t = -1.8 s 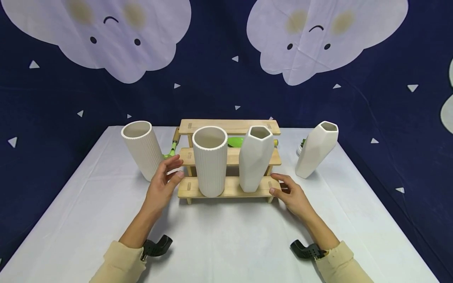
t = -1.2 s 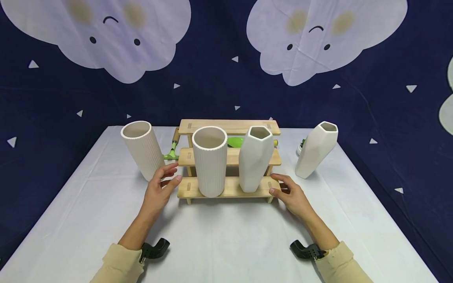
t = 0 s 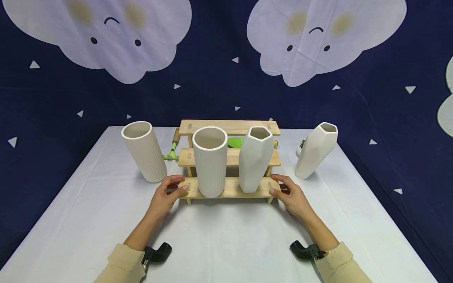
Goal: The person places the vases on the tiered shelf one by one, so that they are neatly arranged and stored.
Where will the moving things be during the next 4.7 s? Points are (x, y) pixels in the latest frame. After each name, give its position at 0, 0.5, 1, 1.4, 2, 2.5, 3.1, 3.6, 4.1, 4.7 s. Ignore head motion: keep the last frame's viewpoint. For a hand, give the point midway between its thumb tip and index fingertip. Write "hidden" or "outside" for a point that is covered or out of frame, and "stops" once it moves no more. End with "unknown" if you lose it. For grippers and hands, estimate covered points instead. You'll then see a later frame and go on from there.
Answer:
right hand: (271, 183) (271, 183) (271, 183) (271, 183) (271, 183) (280, 177) (290, 171) (302, 169) (314, 169) (323, 167)

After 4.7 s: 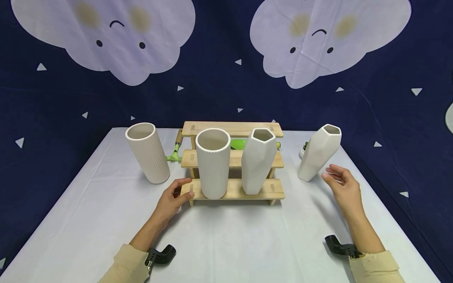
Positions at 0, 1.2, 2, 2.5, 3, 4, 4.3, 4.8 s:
white faceted vase: (320, 152) (320, 152) (320, 152) (321, 152) (321, 152) (325, 149) (327, 143) (328, 133)
right hand: (327, 169) (326, 159) (321, 157) (319, 157) (318, 157) (323, 154) (324, 149) (323, 139)

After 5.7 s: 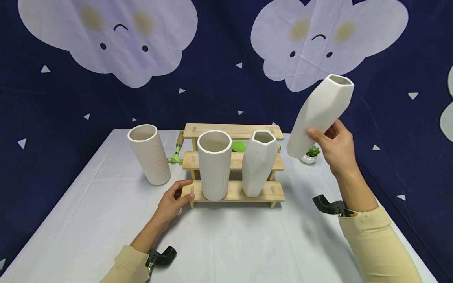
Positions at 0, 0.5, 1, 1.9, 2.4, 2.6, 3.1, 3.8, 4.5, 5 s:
white faceted vase: (321, 116) (309, 105) (299, 97) (279, 91) (271, 92) (267, 93) (263, 95) stops
right hand: (314, 123) (301, 113) (292, 106) (273, 100) (266, 100) (263, 101) (260, 101) (258, 102) (259, 101) (262, 104)

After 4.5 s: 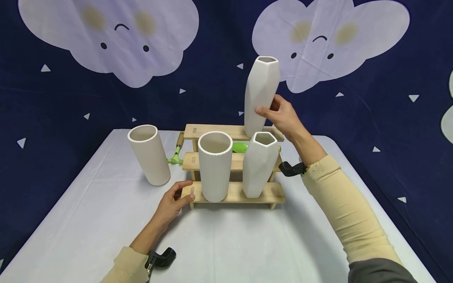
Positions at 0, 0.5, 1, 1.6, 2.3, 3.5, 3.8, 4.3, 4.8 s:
right hand: (260, 102) (263, 105) (277, 108) (291, 121) (295, 149) (284, 181) (281, 184) (277, 186) (276, 187)

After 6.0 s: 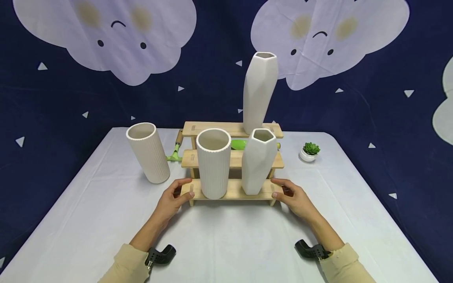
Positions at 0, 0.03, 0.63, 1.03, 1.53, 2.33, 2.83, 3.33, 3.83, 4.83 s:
left hand: (193, 187) (193, 187) (188, 184) (175, 180) (164, 177) (148, 171) (147, 162) (149, 160) (152, 158) (153, 157)

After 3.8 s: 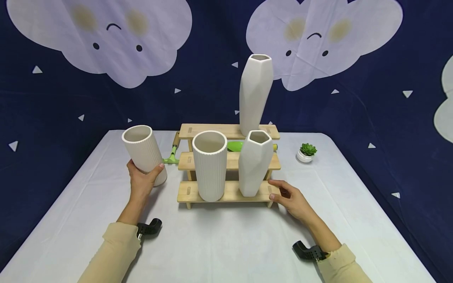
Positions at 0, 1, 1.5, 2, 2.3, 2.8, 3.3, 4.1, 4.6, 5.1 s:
white ribbed cylindrical vase: (144, 155) (144, 155) (141, 150) (140, 142) (141, 136) (148, 120) (158, 108) (184, 98) (192, 94) (202, 94)
left hand: (149, 160) (149, 160) (147, 155) (146, 147) (148, 141) (156, 126) (166, 116) (189, 107) (197, 103) (206, 104)

